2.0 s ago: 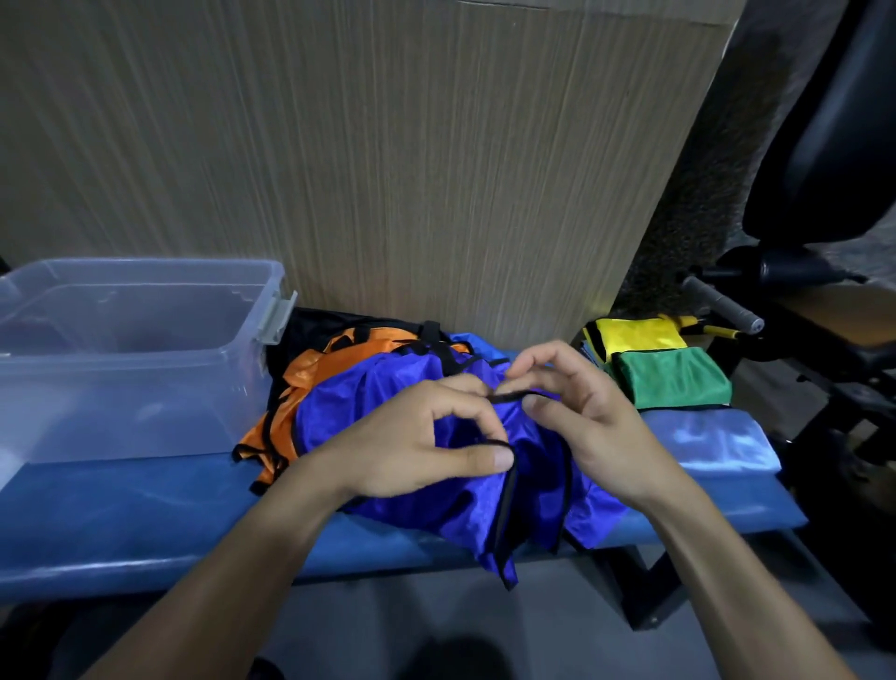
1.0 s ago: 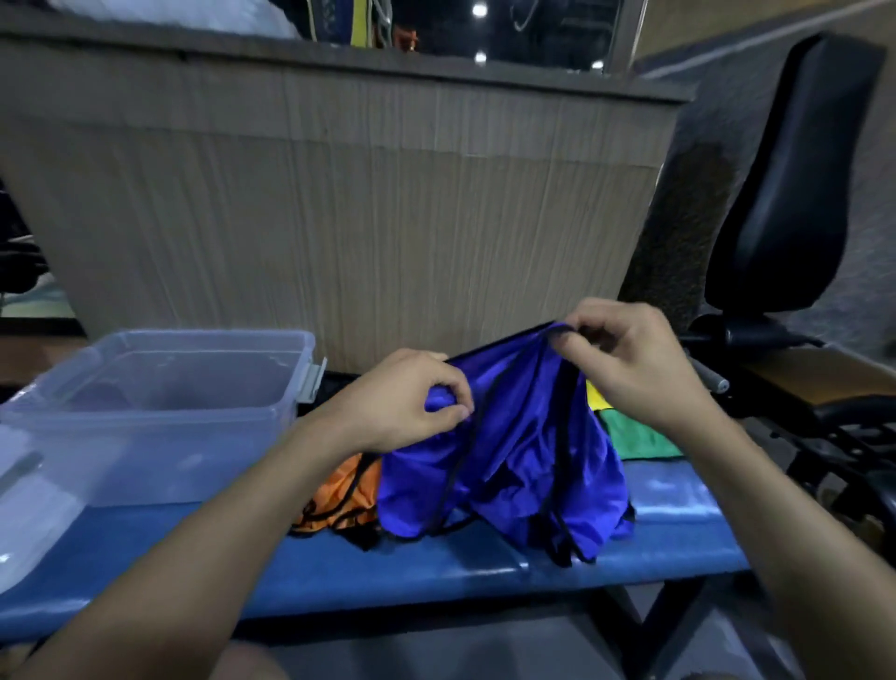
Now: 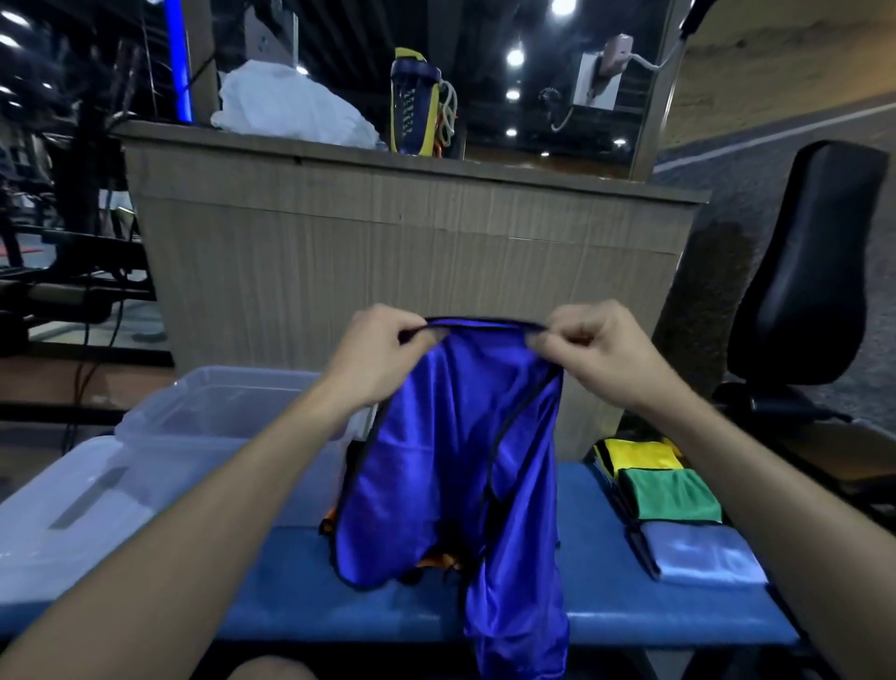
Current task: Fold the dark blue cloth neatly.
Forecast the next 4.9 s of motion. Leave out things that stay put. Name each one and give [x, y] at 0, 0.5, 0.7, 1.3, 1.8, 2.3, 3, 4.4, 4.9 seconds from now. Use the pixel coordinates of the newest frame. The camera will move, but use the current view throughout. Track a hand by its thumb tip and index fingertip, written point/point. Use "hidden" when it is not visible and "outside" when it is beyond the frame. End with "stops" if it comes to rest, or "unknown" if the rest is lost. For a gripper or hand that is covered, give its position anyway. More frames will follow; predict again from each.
dark blue satin vest with black trim: [462, 463] [469, 465] [479, 475] [468, 513] [458, 525] [441, 516] [490, 417] [389, 466] [414, 483]
left hand: [442, 326]/[401, 356] [441, 350]/[418, 360] [440, 388]/[426, 385] [361, 423]/[352, 434] [426, 374]/[428, 380] [421, 379]/[418, 377] [405, 200]/[400, 213] [327, 286]/[332, 285] [277, 294]/[287, 288]
right hand: [528, 336]/[568, 362] [556, 387]/[586, 408] [575, 364]/[589, 384] [569, 408]/[555, 407] [482, 418]/[473, 403] [422, 398]/[437, 404] [529, 271]/[560, 291] [540, 307]/[546, 334] [554, 319]/[553, 318]

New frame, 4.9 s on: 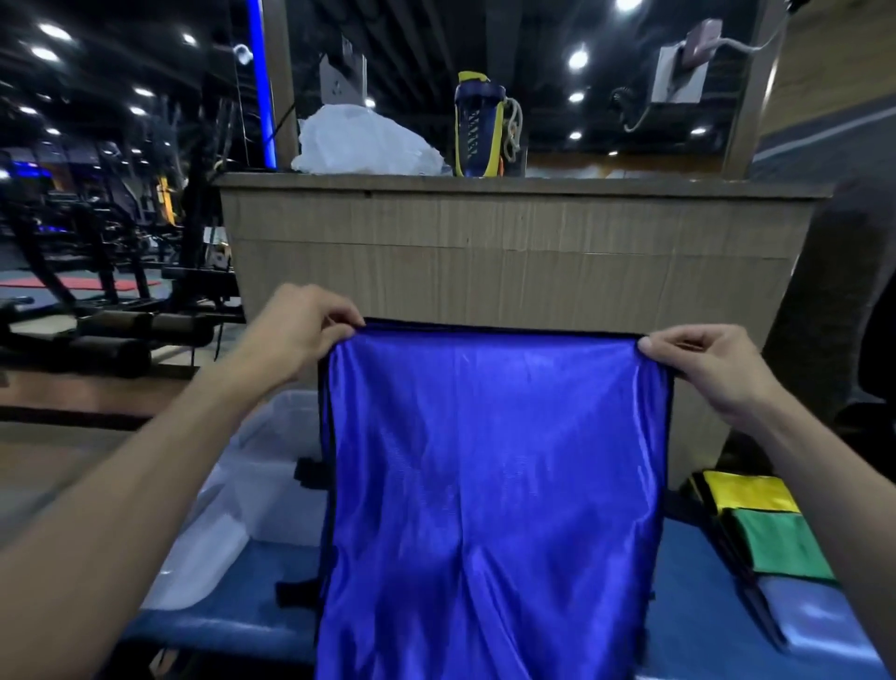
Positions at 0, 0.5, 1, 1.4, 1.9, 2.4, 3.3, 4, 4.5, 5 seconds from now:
dark blue satin vest with black trim: [490, 526] [483, 540] [482, 540] [499, 563] [491, 583] [511, 594] [577, 592] [512, 592] [569, 556] [477, 569]
left hand: [350, 329]/[360, 323] [350, 362]/[359, 348] [347, 353]/[366, 336] [370, 385]/[377, 372] [493, 406]/[485, 398] [489, 372]/[523, 390] [536, 492]/[531, 466] [533, 400]/[505, 410] [477, 321]/[453, 313] [594, 320]/[610, 324]
right hand: [642, 345]/[641, 343] [630, 383]/[636, 373] [650, 380]/[647, 378] [613, 389]/[617, 383] [504, 400]/[510, 393] [538, 405]/[528, 393] [587, 390]/[564, 382] [624, 401]/[601, 388] [602, 334]/[583, 314] [660, 422]/[673, 446]

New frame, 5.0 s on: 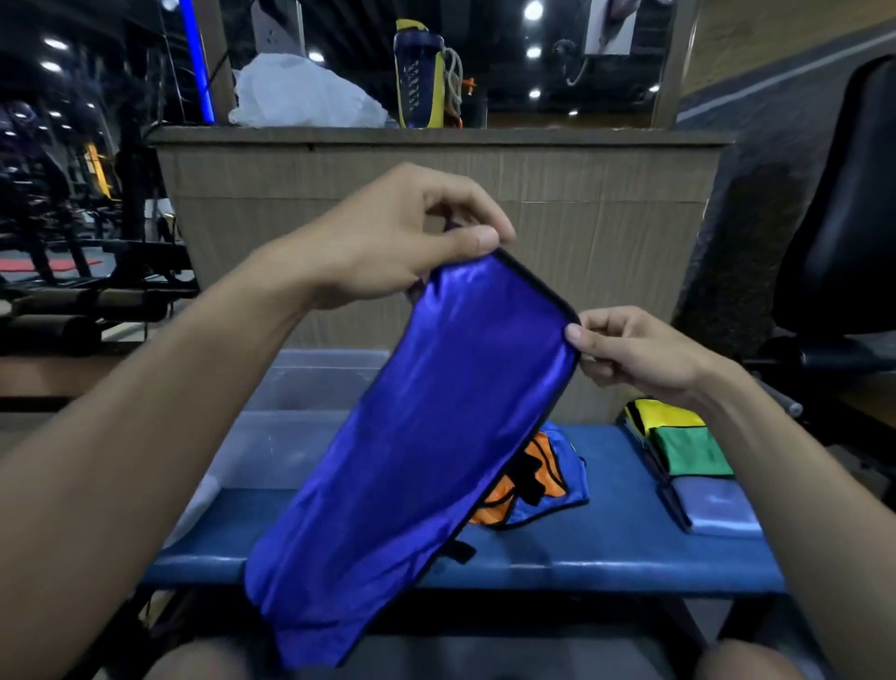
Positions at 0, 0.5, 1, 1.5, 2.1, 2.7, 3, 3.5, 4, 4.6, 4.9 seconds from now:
dark blue satin vest with black trim: [413, 456] [669, 403] [543, 454] [515, 471] [534, 487] [522, 481] [529, 485] [551, 476] [560, 460] [561, 466] [565, 467]
left hand: [492, 235]/[507, 239] [548, 218]/[554, 213] [384, 439]/[382, 452] [556, 464]/[557, 454] [559, 470]/[557, 461] [564, 449]/[561, 417] [608, 434]/[619, 423] [628, 420]/[633, 422] [679, 383]/[670, 386] [694, 399]/[702, 392] [686, 397]/[699, 393]
right hand: [565, 332]/[580, 354] [637, 192]/[655, 209] [429, 398]/[423, 392] [604, 417]/[602, 407] [698, 418]/[707, 436] [657, 450]/[657, 435] [661, 467]/[657, 447] [646, 450]/[678, 463] [653, 426]/[674, 441] [686, 422]/[682, 415] [698, 401]/[702, 422]

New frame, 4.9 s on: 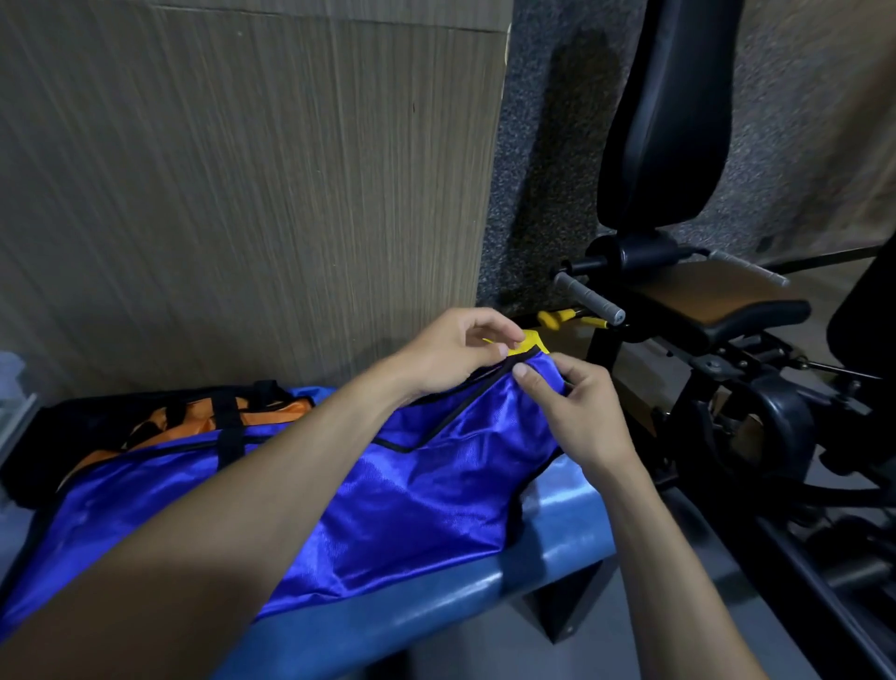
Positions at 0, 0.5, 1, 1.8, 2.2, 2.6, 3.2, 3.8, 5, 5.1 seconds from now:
dark blue satin vest with black trim: [336, 505] [327, 519] [330, 515] [355, 506] [340, 508] [355, 507] [301, 517] [288, 521] [309, 510] [309, 516]
left hand: [503, 352]/[518, 344] [488, 368]/[483, 373] [508, 356]/[498, 360] [510, 326]/[507, 309] [516, 368]/[520, 363] [549, 370]/[546, 364] [514, 585]/[518, 553] [419, 556]/[443, 535] [343, 385]/[339, 394] [345, 383]/[338, 390]
right hand: [515, 363]/[523, 389] [507, 370]/[513, 391] [521, 371]/[522, 386] [541, 378]/[541, 406] [548, 387]/[531, 383] [553, 378]/[549, 337] [530, 357]/[533, 322] [533, 357]/[532, 331] [542, 367]/[539, 351] [548, 375]/[546, 356]

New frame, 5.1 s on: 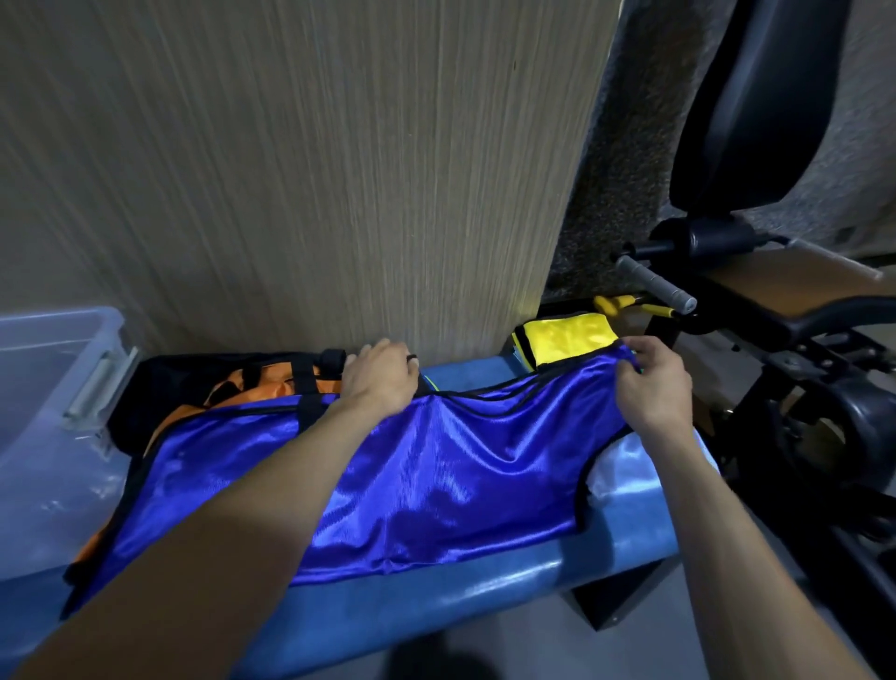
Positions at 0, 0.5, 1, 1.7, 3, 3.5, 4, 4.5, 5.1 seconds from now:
dark blue satin vest with black trim: [378, 484] [384, 485] [396, 483] [385, 481] [384, 474] [284, 494] [279, 497] [293, 486] [282, 488]
left hand: [413, 357]/[404, 363] [461, 405]/[457, 399] [489, 403]/[496, 372] [348, 446]/[333, 394] [321, 415]/[321, 385] [195, 387]/[224, 385] [220, 420]/[207, 431] [181, 389]/[185, 375] [330, 481]/[338, 417]
right hand: [630, 361]/[626, 341] [626, 367]/[622, 350] [624, 365]/[620, 352] [584, 346]/[584, 336] [569, 342]/[581, 340] [285, 327]/[285, 296] [346, 431]/[339, 421] [369, 550]/[360, 521] [384, 438]/[403, 467]

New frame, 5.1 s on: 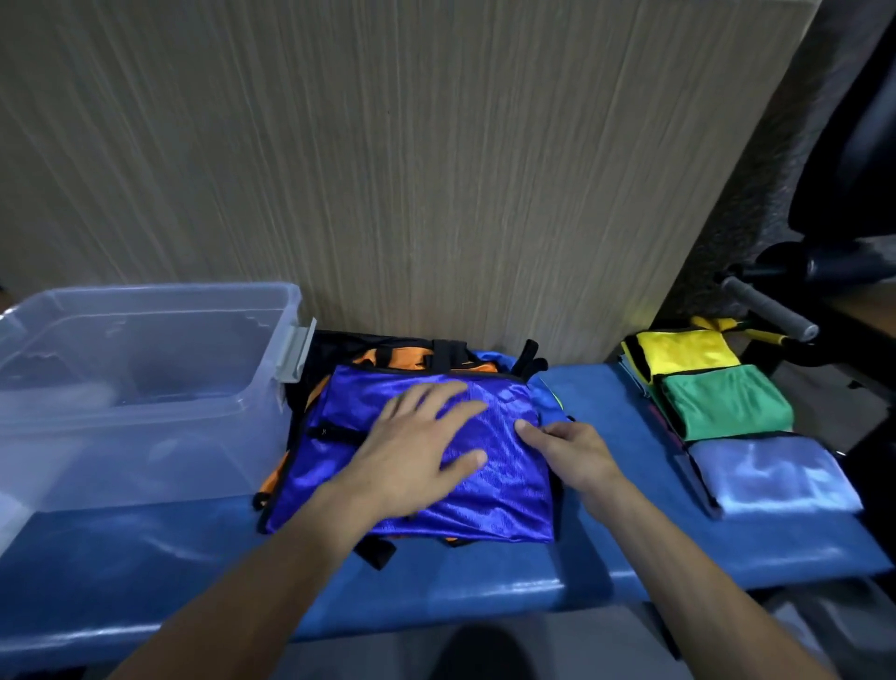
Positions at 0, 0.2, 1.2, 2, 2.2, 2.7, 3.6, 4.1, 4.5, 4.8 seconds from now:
dark blue satin vest with black trim: [427, 456] [427, 453] [552, 518] [554, 521] [564, 521] [492, 531] [488, 531] [488, 538] stops
left hand: [482, 452]/[483, 398] [454, 498]/[448, 406] [552, 498]/[554, 454] [582, 534]/[582, 456] [577, 492]/[580, 443] [474, 434]/[465, 424] [471, 424]/[474, 413] [525, 461]/[529, 425] [538, 416]/[522, 410] [531, 425]/[535, 423]
right hand: [514, 424]/[529, 453] [514, 413]/[540, 438] [625, 425]/[636, 464] [624, 467]/[640, 448] [627, 456]/[629, 427] [456, 533]/[457, 458] [549, 655]/[485, 564] [542, 641]/[489, 569] [541, 625]/[492, 568] [543, 617]/[494, 564]

